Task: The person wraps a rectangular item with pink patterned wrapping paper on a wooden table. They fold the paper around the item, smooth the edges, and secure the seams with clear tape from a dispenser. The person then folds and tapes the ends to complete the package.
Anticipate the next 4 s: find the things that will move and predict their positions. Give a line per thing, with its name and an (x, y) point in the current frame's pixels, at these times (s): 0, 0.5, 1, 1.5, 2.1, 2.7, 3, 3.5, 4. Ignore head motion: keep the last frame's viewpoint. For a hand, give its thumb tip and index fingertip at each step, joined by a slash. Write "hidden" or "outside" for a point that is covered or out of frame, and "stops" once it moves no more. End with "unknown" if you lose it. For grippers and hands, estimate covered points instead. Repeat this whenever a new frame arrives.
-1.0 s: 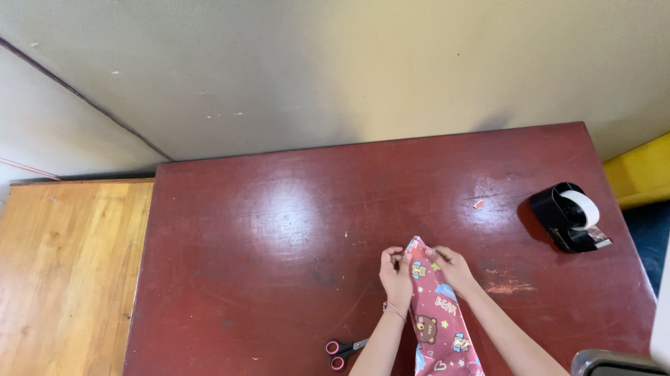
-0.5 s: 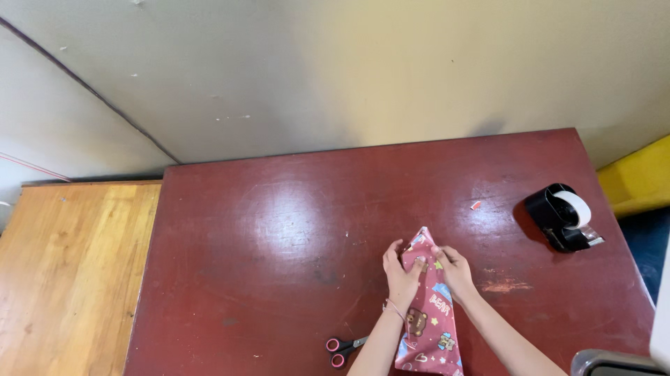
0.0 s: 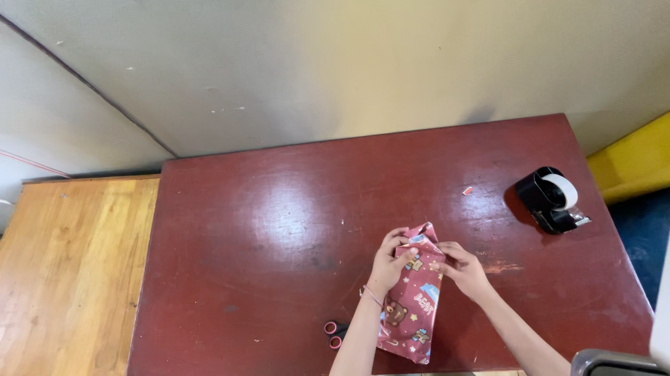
package wrapped in pink bear-patterned paper: (415, 296) (414, 302) (413, 296) (414, 291) (410, 291) (413, 281) (424, 268) (429, 261) (415, 265)
left hand: (415, 251)/(412, 247) (421, 266)/(419, 262) (421, 267)/(421, 262) (418, 263)/(420, 258) (422, 262)/(423, 253) (407, 236)/(403, 235) (389, 237)/(385, 236) (370, 256)/(377, 245) (373, 255)/(364, 242)
right hand: (437, 262)/(433, 253) (456, 242)/(448, 233) (451, 257)/(434, 248) (439, 247)/(436, 245) (433, 242)/(424, 234) (438, 223)/(439, 211) (427, 261)/(431, 232) (418, 283)/(419, 240) (412, 290)/(419, 249)

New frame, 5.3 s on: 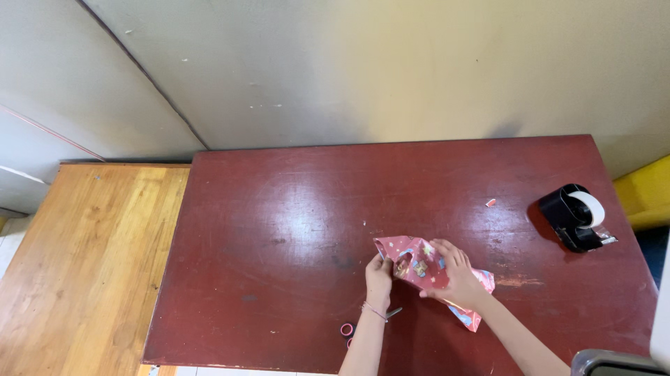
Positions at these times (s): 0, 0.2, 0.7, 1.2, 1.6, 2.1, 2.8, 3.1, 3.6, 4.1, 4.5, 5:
package wrapped in pink bear-patterned paper: (434, 274) (432, 275) (432, 282) (429, 288) (429, 291) (429, 293) (427, 296) (427, 296) (428, 295) (435, 297) (437, 292) (433, 284)
left hand: (389, 255)/(397, 251) (386, 253)/(386, 246) (376, 252)/(375, 249) (395, 264)/(370, 246) (397, 266)/(387, 257) (396, 265)/(387, 259) (386, 258)/(388, 263) (386, 259)/(382, 256) (387, 258)/(385, 263) (410, 264)/(397, 256) (422, 269)/(410, 257) (434, 287)/(423, 270)
right hand: (422, 295)/(432, 243) (414, 274)/(415, 233) (405, 267)/(407, 230) (398, 248)/(400, 243) (396, 247)/(399, 244) (398, 251)/(398, 243) (397, 244)/(403, 249) (400, 247)/(405, 250) (400, 246)/(407, 248) (410, 244)/(416, 248) (426, 246)/(425, 240) (444, 263)/(435, 243)

